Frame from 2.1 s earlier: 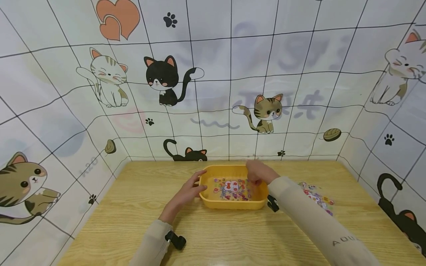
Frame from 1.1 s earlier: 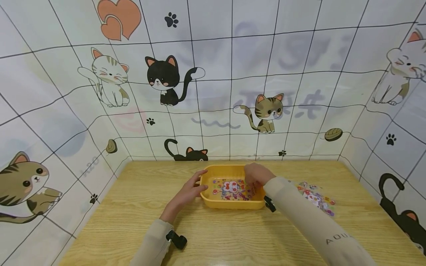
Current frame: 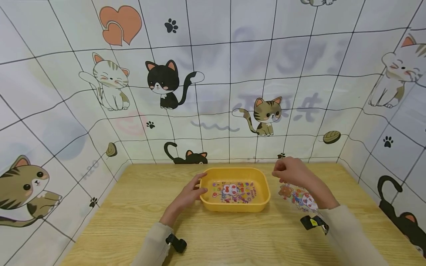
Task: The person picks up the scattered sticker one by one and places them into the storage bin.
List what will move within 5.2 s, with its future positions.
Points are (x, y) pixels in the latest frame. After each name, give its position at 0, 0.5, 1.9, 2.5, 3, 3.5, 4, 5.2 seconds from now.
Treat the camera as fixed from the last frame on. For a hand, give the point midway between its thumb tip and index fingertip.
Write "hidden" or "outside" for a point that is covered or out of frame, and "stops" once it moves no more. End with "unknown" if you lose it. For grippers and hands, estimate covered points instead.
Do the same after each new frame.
clear sticker sheet with orange bear and white cat: (302, 197) (302, 197) (302, 197) (307, 197) (308, 196) (310, 195) (312, 186) (295, 165)
right hand: (276, 176) (305, 184) (334, 206) (334, 205) (334, 203) (335, 197) (335, 183) (316, 161)

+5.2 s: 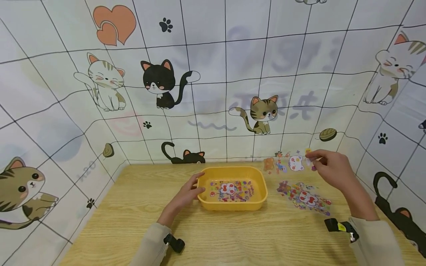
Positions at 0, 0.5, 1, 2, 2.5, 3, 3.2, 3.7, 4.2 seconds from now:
clear sticker sheet with orange bear and white cat: (290, 163) (271, 158) (249, 167) (229, 178) (230, 183) (231, 186) (232, 187) stops
right hand: (312, 158) (292, 152) (264, 159) (241, 167) (241, 171) (247, 177) (248, 177) (248, 181) (249, 186)

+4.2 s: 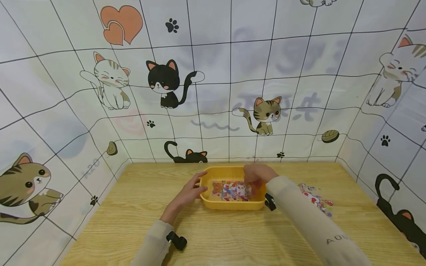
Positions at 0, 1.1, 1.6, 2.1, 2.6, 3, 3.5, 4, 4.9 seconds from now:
right hand: (251, 186) (251, 186) (251, 181) (270, 172) (293, 175) (303, 181) (311, 185) (317, 191) (321, 195)

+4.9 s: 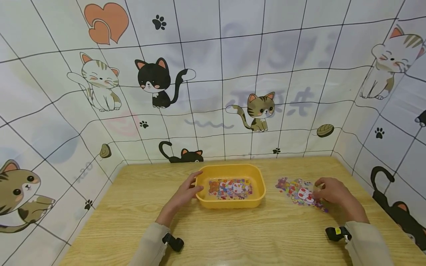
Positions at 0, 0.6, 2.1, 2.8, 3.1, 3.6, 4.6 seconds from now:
clear sticker sheet with purple bear and red-bowed cat: (302, 193) (302, 193) (304, 188) (304, 188) (304, 186) (306, 180) (304, 172)
right hand: (317, 190) (325, 195) (331, 197) (330, 188) (331, 182) (330, 173) (329, 165)

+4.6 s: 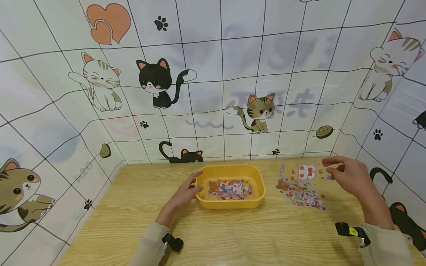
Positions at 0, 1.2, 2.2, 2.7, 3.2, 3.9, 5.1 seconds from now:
clear sticker sheet with purple bear and red-bowed cat: (304, 172) (300, 167) (289, 163) (279, 156) (256, 159) (227, 177) (225, 187)
right hand: (328, 166) (324, 160) (314, 156) (302, 149) (275, 150) (240, 164) (241, 174)

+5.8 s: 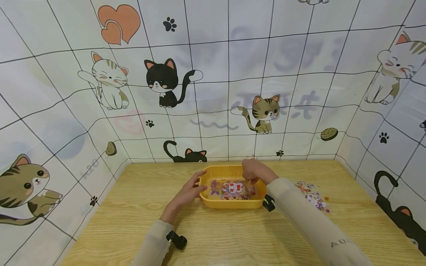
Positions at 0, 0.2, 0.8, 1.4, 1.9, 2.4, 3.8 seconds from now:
right hand: (248, 177) (250, 179) (250, 183) (249, 183) (250, 178) (264, 167) (319, 185)

